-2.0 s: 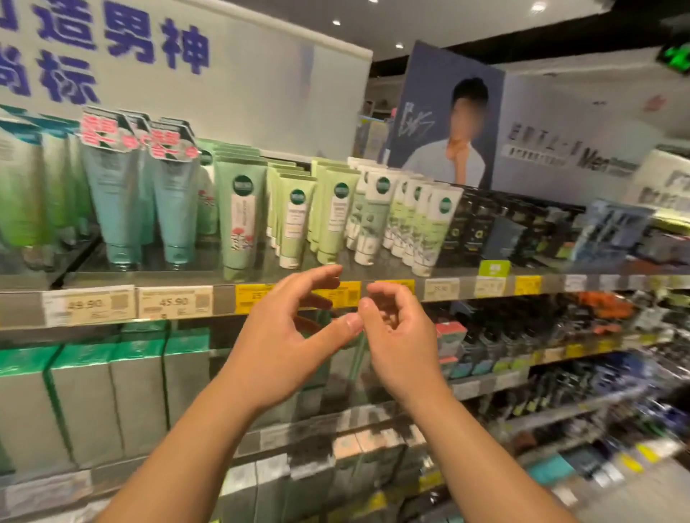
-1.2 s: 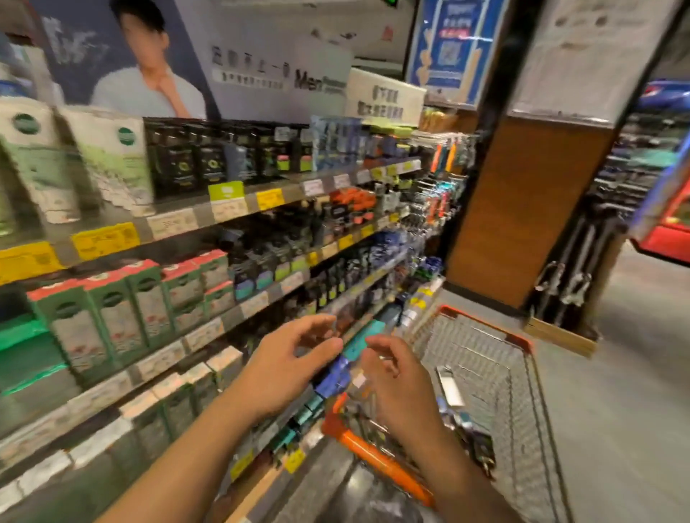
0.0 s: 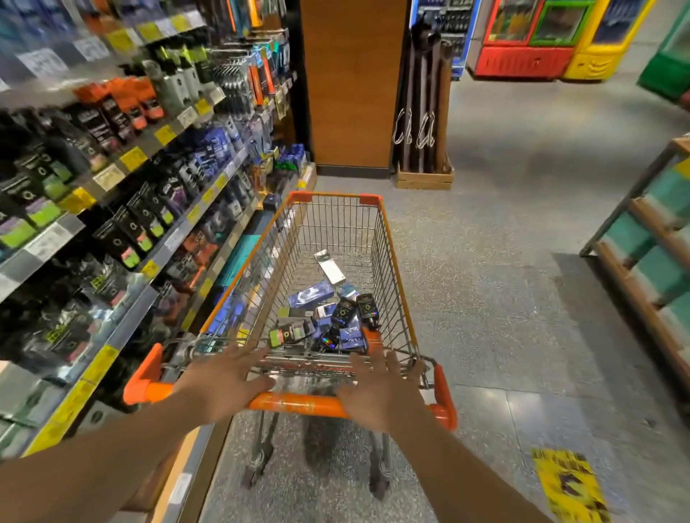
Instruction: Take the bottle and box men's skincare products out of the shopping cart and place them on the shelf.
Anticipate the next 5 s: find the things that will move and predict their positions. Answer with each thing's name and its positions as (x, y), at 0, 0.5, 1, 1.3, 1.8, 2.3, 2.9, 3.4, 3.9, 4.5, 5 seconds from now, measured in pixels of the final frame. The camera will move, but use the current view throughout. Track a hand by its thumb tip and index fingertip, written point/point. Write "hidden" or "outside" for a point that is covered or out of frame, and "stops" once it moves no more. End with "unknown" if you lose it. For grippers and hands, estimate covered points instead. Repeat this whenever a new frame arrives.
orange-trimmed wire shopping cart: (323, 297) (321, 280) (302, 247) (289, 240) (284, 232) (301, 216) (327, 190) (330, 180) (306, 177) (301, 174) (315, 172)
left hand: (275, 376)/(271, 342) (271, 350)/(269, 320) (280, 307)/(276, 286) (281, 294)/(277, 280) (283, 293)/(277, 275) (294, 274)/(289, 261) (308, 235)/(301, 229) (308, 220)/(299, 213) (303, 213)/(296, 211) (302, 218)/(295, 213) (301, 198)/(295, 204)
right hand: (340, 380)/(356, 346) (332, 358)/(349, 331) (336, 318)/(351, 297) (339, 307)/(351, 286) (341, 304)/(351, 284) (350, 278)/(359, 263) (355, 238)/(363, 230) (350, 223)/(359, 220) (346, 221)/(356, 216) (354, 207)/(361, 212) (351, 202)/(355, 211)

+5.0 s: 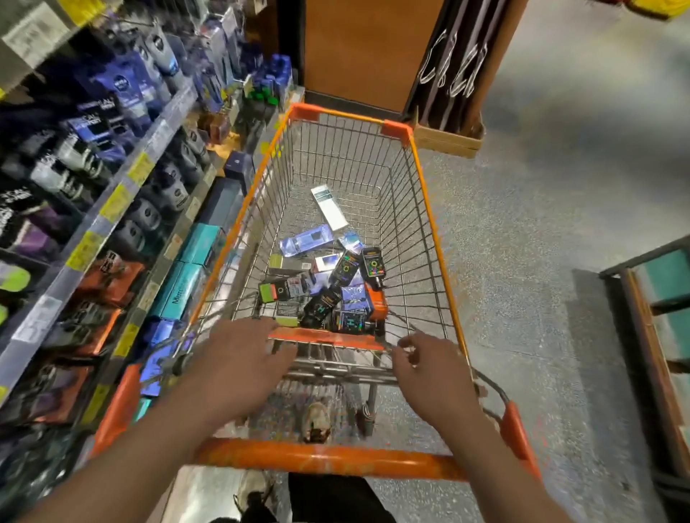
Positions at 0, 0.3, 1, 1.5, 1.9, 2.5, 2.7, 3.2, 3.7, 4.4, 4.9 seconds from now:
orange-trimmed wire shopping cart: (329, 264) (336, 251) (329, 265) stops
black pump bottle with teal H: (354, 322) (354, 322) (354, 322) (342, 321) (333, 316) (317, 270) (295, 240) outside hidden hidden hidden
left hand: (297, 343)/(280, 325) (311, 296)/(299, 286) (298, 289)/(292, 287) (300, 283)/(294, 283) (302, 287)/(295, 286) (289, 250)/(288, 250) (258, 228)/(262, 219) outside unknown
right hand: (394, 345)/(396, 347) (356, 316)/(361, 319) (346, 329)/(360, 322) (344, 338)/(360, 322) (338, 327)/(345, 315) (321, 275)/(327, 264) (296, 232)/(307, 228) outside unknown

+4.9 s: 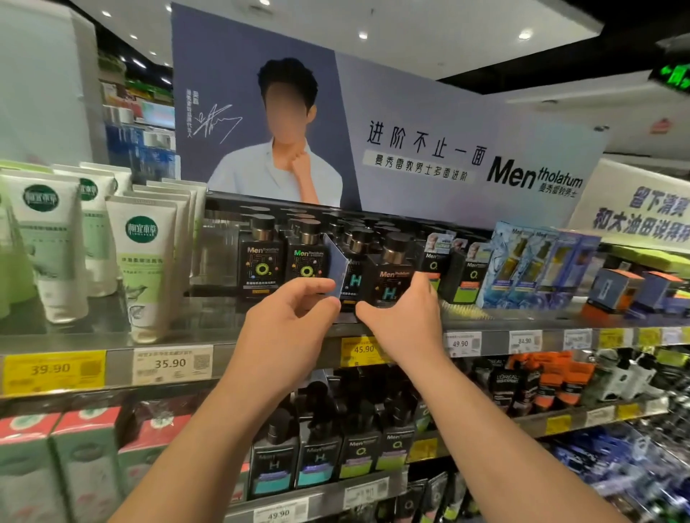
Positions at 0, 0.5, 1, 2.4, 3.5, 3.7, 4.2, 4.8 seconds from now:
black pump bottle with teal H: (388, 278) (371, 280) (368, 281) (360, 283) stops
left hand: (332, 298)/(338, 283) (338, 300)/(345, 291) (328, 302)/(337, 292) (565, 490)/(573, 486) outside outside outside outside
right hand: (357, 302)/(398, 280) (339, 301)/(382, 283) (336, 302)/(379, 281) (578, 498)/(599, 476) outside outside outside outside

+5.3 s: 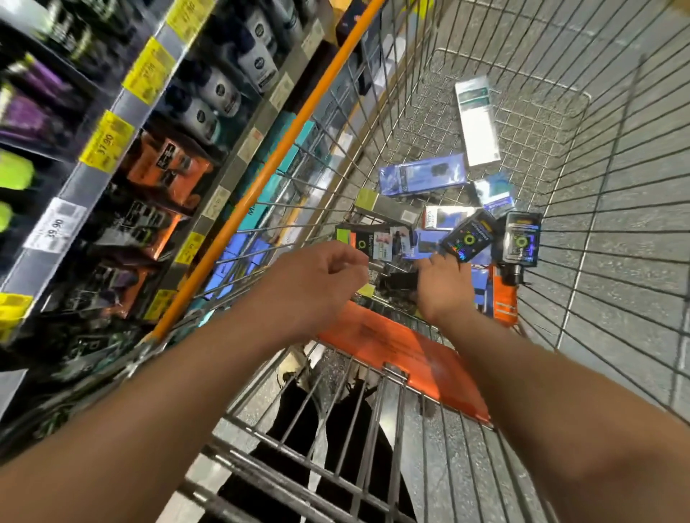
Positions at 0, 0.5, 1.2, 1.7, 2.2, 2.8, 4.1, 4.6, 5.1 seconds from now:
black pump bottle with teal H: (408, 281) (428, 257) hidden hidden hidden hidden hidden hidden hidden
left hand: (366, 266)/(373, 262) (351, 278)/(359, 275) unknown
right hand: (420, 286)/(424, 267) (421, 260)/(452, 265) unknown

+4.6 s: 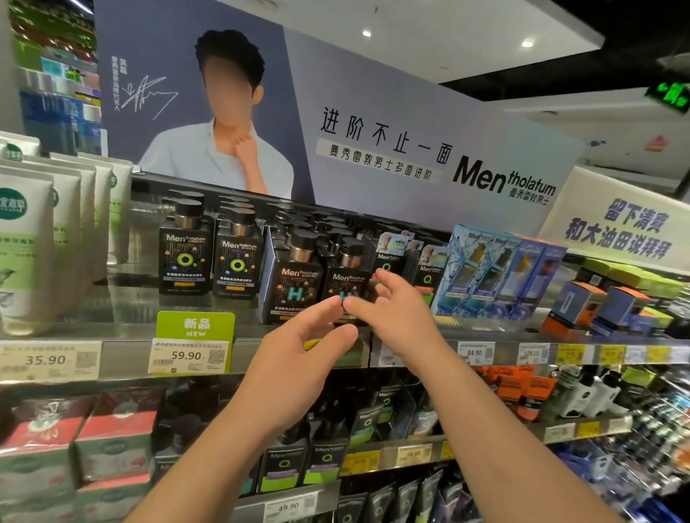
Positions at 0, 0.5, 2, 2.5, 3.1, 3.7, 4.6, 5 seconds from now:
left hand: (352, 327)/(344, 290) (407, 375)/(400, 333) outside outside outside outside outside outside
right hand: (343, 301)/(374, 265) (423, 339)/(427, 329) outside outside outside outside outside outside

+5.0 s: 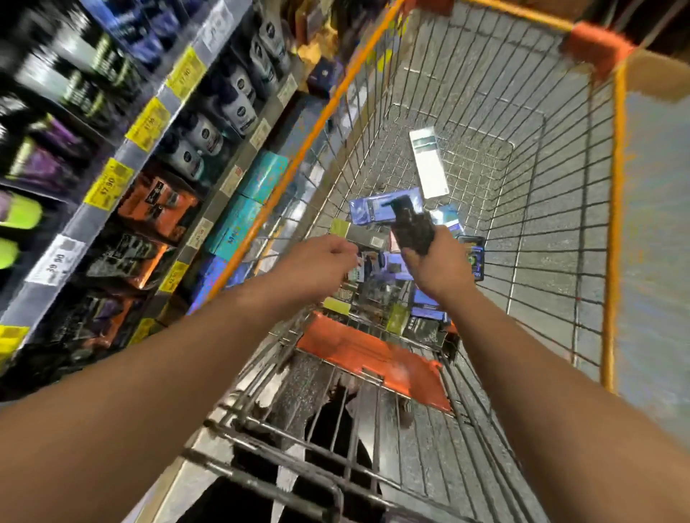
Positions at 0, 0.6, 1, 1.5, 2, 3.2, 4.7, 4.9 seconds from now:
black pump bottle with green O: (414, 229) (109, 101) hidden hidden hidden hidden hidden hidden
left hand: (355, 254)/(361, 252) (11, 106)/(95, 92) unknown
right hand: (405, 250)/(422, 238) (78, 30)/(152, 86) unknown

